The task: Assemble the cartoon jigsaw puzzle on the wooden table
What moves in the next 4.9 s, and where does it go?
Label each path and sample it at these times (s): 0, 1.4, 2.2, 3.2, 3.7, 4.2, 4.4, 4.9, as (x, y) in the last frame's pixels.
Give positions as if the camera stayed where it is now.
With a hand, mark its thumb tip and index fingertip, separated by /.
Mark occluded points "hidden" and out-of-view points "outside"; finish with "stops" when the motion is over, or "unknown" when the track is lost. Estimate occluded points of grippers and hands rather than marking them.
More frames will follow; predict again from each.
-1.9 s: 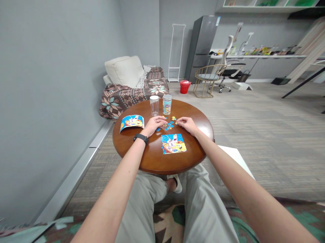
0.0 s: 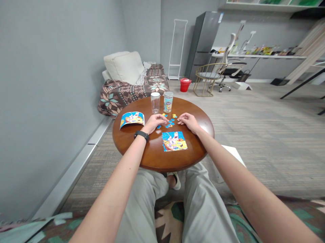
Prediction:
yellow-orange puzzle piece: hidden (179, 119) (178, 127) (179, 125) stops
left hand: (168, 122)/(165, 120) (160, 122)/(162, 122) (161, 125)/(164, 124) (165, 129)/(167, 127) (165, 129)/(167, 127) (164, 127)/(165, 126) (157, 122)/(159, 120) (151, 122)/(147, 118)
right hand: (177, 119)/(180, 119) (180, 121)/(180, 117) (180, 127)/(178, 128) (180, 125)/(180, 125) (179, 126)/(179, 125) (179, 126)/(179, 126) (180, 125)/(180, 125) (181, 125)/(181, 124)

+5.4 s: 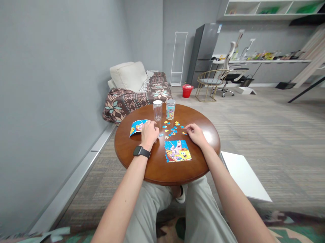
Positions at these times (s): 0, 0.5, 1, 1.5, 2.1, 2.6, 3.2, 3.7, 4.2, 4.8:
left hand: (154, 128)/(157, 126) (159, 130)/(162, 129) (161, 133)/(163, 130) (160, 130)/(164, 128) (161, 132)/(165, 132) (162, 131)/(167, 132) (162, 131)/(159, 130) (161, 131)/(159, 130) (156, 126)/(159, 126) (151, 128)/(154, 127)
right hand: (189, 130)/(186, 130) (188, 131)/(184, 127) (186, 132)/(184, 130) (189, 132)/(185, 130) (190, 132)/(186, 131) (187, 133)/(185, 131) (186, 132)/(184, 132) (187, 132)/(185, 131) (195, 130)/(191, 126) (190, 131)/(185, 130)

